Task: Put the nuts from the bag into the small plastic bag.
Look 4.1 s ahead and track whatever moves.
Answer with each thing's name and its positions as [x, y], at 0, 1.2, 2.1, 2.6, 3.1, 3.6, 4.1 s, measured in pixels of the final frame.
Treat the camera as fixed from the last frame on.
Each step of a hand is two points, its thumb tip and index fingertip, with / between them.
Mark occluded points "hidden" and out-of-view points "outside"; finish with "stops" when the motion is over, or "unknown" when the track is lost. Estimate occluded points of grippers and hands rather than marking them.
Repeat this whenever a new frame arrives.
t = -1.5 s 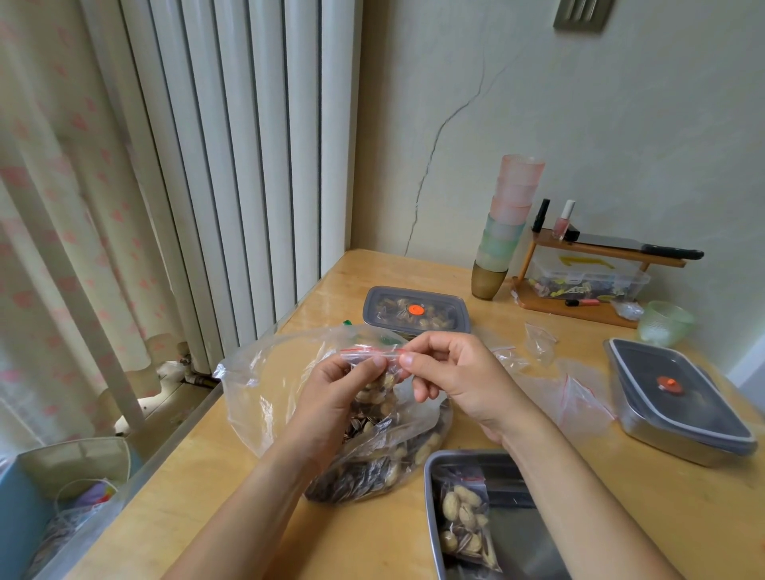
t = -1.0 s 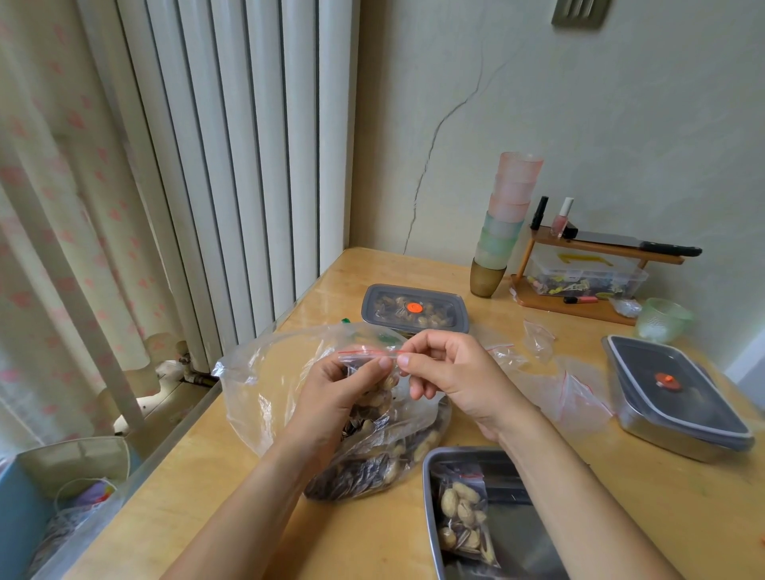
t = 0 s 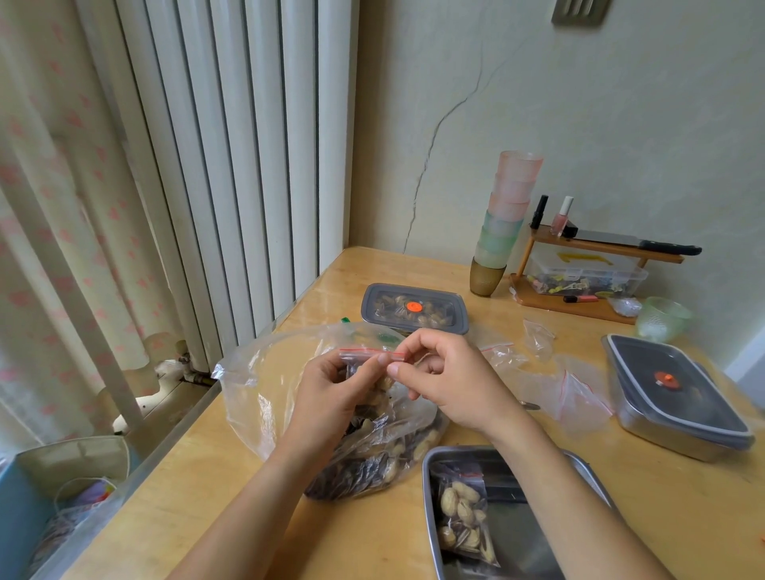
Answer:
right hand: [391, 365]/[398, 364] [402, 353]/[399, 361] [400, 357]/[398, 364] [401, 361]/[402, 364] [403, 362]/[402, 366] [400, 361]/[399, 363] [396, 363]/[398, 370]

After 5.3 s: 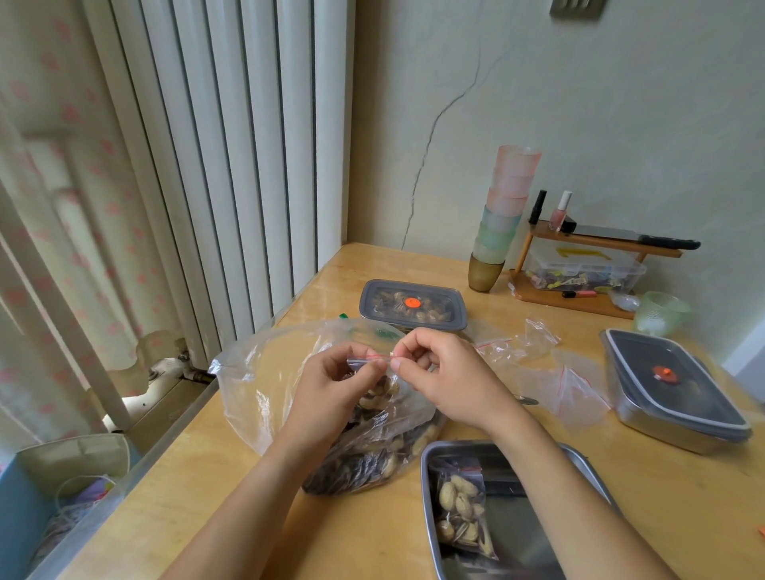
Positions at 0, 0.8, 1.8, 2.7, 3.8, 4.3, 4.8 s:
small zip bag packed with nuts: [378, 387] [379, 388] [382, 388] [381, 384] [387, 366] [376, 358] [391, 365]
left hand: [384, 362]/[385, 367] [387, 358]/[388, 367] [387, 363]/[389, 363] [379, 356]/[383, 358] [405, 378]/[370, 326] [390, 371]/[379, 346] [393, 354]/[394, 349]
right hand: [392, 360]/[394, 364] [393, 362]/[400, 369] [396, 359]/[398, 366] [397, 355]/[396, 365] [418, 340]/[416, 332] [394, 347]/[389, 344] [399, 347]/[393, 361]

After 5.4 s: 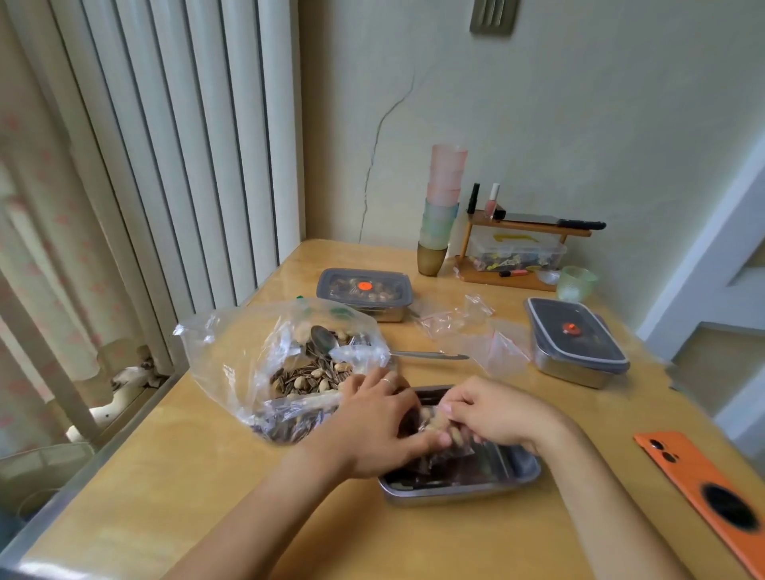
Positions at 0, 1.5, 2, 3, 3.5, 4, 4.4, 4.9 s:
small zip bag packed with nuts: [445, 437] [437, 431] [459, 426] [402, 396] stops
small clear zip bag with red strip: [497, 349] [497, 349] [490, 343] [340, 338] [305, 328] [315, 335] stops
left hand: [449, 436]/[416, 416] [402, 440]/[416, 374] [446, 438]/[422, 381] [317, 333]/[326, 331] [301, 326]/[312, 325] [310, 329]/[318, 333] stops
right hand: [451, 405]/[450, 436] [433, 446]/[437, 403] [489, 365]/[490, 359] [379, 309]/[367, 314] [297, 335]/[305, 331] [326, 320]/[323, 335] [316, 326]/[321, 333] [316, 327]/[315, 336]

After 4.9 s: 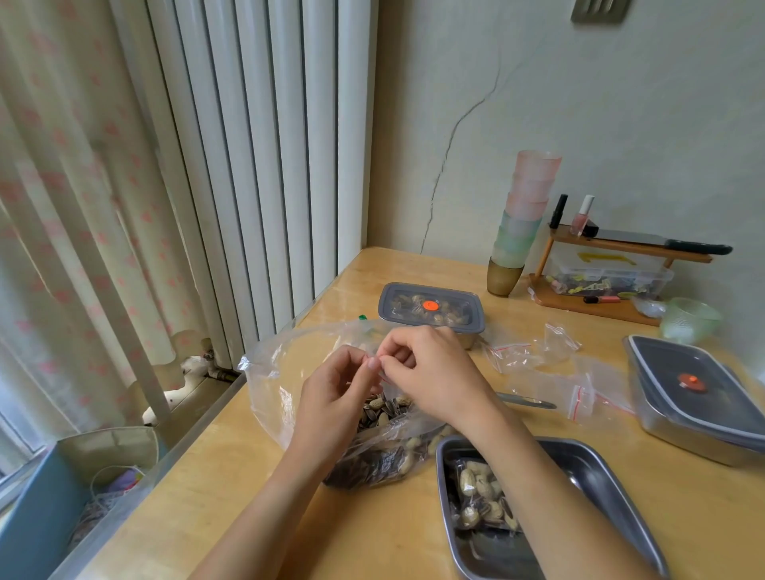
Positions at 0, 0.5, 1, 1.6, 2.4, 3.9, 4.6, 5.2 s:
small clear zip bag with red strip: [377, 371] [376, 367] [370, 363] [365, 367] [366, 374] [342, 376] [326, 371] [330, 389]
large clear bag of nuts and seeds: [355, 405] [355, 405] [355, 405] [355, 405] [355, 405] [355, 405] [377, 402] [366, 392]
long metal spoon: [506, 397] [506, 397] [506, 397] [506, 397] [506, 397] [434, 342] [484, 321] [433, 344]
left hand: [378, 356]/[379, 370] [367, 375]/[360, 392] [357, 373]/[349, 392] [390, 388]/[372, 328] [388, 388]/[375, 342] [358, 374]/[334, 355] [319, 375]/[322, 362] [342, 392]/[343, 377]
right hand: [381, 357]/[379, 368] [391, 349]/[388, 345] [387, 359]/[375, 352] [366, 372]/[371, 382] [373, 360]/[370, 377] [466, 321]/[469, 312] [489, 281]/[491, 309] [431, 300]/[435, 324]

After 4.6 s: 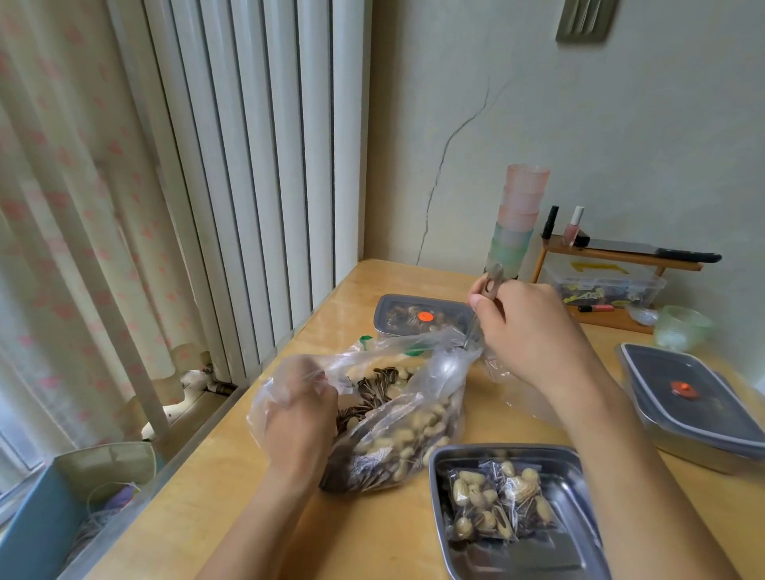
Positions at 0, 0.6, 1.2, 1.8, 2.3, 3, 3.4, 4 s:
small clear zip bag with red strip: [320, 383] [325, 399] hidden hidden [334, 350] [338, 377] [342, 388] [368, 398]
large clear bag of nuts and seeds: [371, 413] [359, 405] [342, 425] [335, 430] [366, 415] [355, 407] stops
long metal spoon: [469, 331] [417, 352] [426, 376] [423, 377] [438, 404] [439, 408] [464, 389] [454, 381]
left hand: [314, 387]/[318, 374] [337, 403]/[338, 389] [278, 428]/[284, 439] [270, 427]/[278, 419] [334, 361]/[320, 385] [346, 390]/[327, 342] [338, 409]/[335, 336] [387, 421]/[373, 332]
right hand: [478, 292]/[481, 320] [421, 311]/[426, 335] [416, 320]/[437, 357] [420, 332]/[432, 379] [455, 333]/[444, 367] [480, 364]/[458, 377] [525, 350]/[499, 360] [499, 308]/[478, 336]

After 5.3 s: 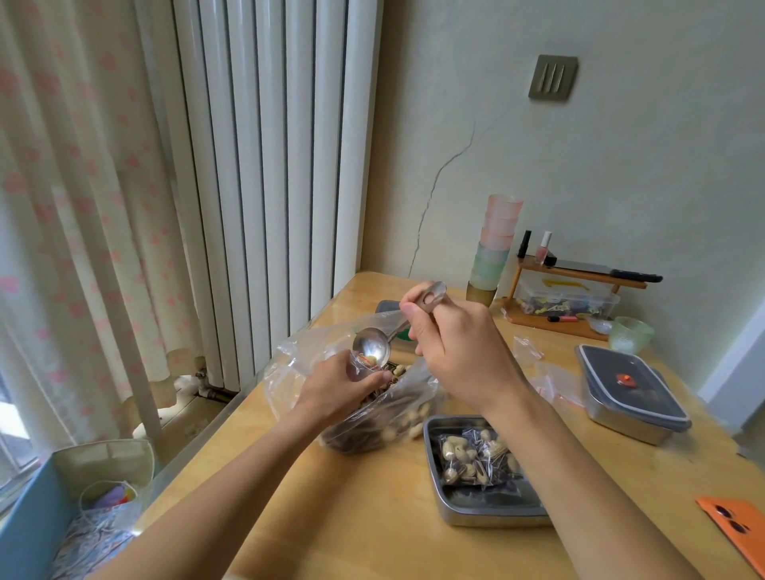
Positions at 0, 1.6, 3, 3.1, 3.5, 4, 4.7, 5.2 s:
small clear zip bag with red strip: [363, 374] [327, 376] [329, 349] [337, 347] [359, 370] [359, 368] [372, 374] [371, 374]
long metal spoon: [398, 328] [406, 345] [426, 360] [433, 352] [450, 333] [454, 335] [429, 329] [411, 326]
left hand: [391, 371]/[362, 373] [314, 388]/[312, 386] [331, 363]/[320, 360] [334, 360]/[324, 347] [373, 394]/[357, 370] [378, 375]/[357, 365] [391, 386]/[367, 353] [387, 379]/[367, 352]
right hand: [413, 299]/[410, 310] [412, 314]/[411, 331] [459, 339]/[442, 348] [469, 332]/[449, 340] [503, 307]/[479, 314] [505, 306]/[481, 316] [455, 293]/[441, 314] [432, 291]/[426, 301]

